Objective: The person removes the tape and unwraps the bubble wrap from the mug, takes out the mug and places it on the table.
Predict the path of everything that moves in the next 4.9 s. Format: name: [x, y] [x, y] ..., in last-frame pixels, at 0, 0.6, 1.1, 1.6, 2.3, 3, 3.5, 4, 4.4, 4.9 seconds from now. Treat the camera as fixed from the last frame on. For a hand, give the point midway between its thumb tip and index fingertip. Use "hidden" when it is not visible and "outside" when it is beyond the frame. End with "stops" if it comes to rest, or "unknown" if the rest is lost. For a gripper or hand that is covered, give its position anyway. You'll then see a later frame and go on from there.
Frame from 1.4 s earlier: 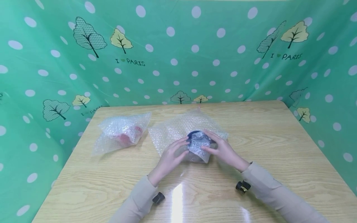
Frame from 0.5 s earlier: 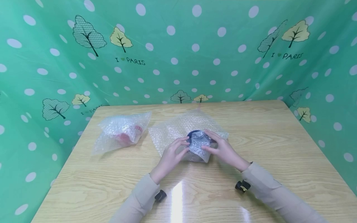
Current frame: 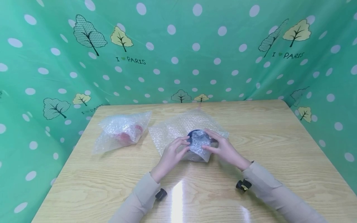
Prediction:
right hand: [202, 139] [203, 140] [203, 140] [205, 138] [209, 138] [214, 138] [218, 138] [222, 138] [226, 140] [229, 141]

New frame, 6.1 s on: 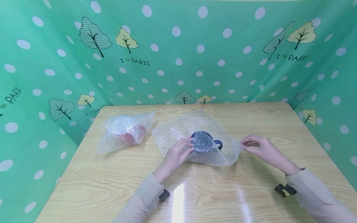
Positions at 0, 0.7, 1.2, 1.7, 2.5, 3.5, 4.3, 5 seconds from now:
right hand: [240, 147] [243, 148] [247, 146] [248, 139] [238, 128] [211, 120] [205, 125] [206, 131]

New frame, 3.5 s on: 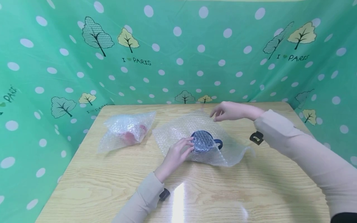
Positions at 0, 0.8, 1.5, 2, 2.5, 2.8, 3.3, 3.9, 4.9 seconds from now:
clear bubble wrap sheet: [197, 141] [197, 141] [198, 141] [198, 142] [198, 142] [199, 142] [200, 142] [200, 143] [203, 148]
right hand: [211, 119] [205, 124] [206, 130] [205, 132] stops

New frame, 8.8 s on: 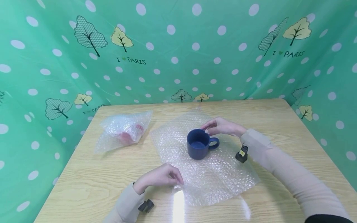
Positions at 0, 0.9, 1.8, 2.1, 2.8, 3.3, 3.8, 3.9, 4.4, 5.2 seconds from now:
left hand: [178, 186] [182, 168] [185, 139] [188, 138] [192, 140] stops
right hand: [202, 132] [206, 131] [216, 132] [216, 135] [212, 141] [208, 143] [206, 142] [206, 142] stops

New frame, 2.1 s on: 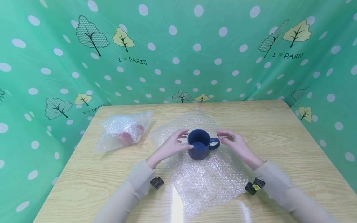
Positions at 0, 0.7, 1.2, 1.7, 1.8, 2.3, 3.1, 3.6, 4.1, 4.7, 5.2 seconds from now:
dark blue mug: [199, 144] [199, 144] [199, 144] [199, 144] [199, 144] [199, 144] [197, 143] [184, 144] [168, 147] [153, 152] [141, 159]
left hand: [189, 138] [193, 140] [194, 141] [195, 141] [195, 141] [195, 141] [193, 141] [179, 142] [163, 146] [147, 151] [133, 158]
right hand: [217, 135] [213, 142] [209, 143] [207, 143] [207, 142] [207, 142] [204, 142] [192, 143] [176, 146] [159, 151] [147, 156]

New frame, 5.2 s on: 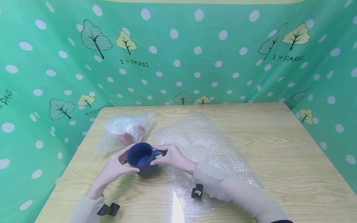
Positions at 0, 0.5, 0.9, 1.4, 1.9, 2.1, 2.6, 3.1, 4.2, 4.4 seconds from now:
dark blue mug: [142, 159] [133, 163] [127, 164] [122, 165] stops
left hand: [134, 157] [123, 162] [117, 163] [111, 164] [110, 164] [109, 165] [108, 165] [108, 164] [107, 151] [110, 153]
right hand: [147, 156] [137, 161] [130, 162] [125, 163] [123, 164] [122, 164] [122, 164] [124, 164] [143, 161] [150, 159]

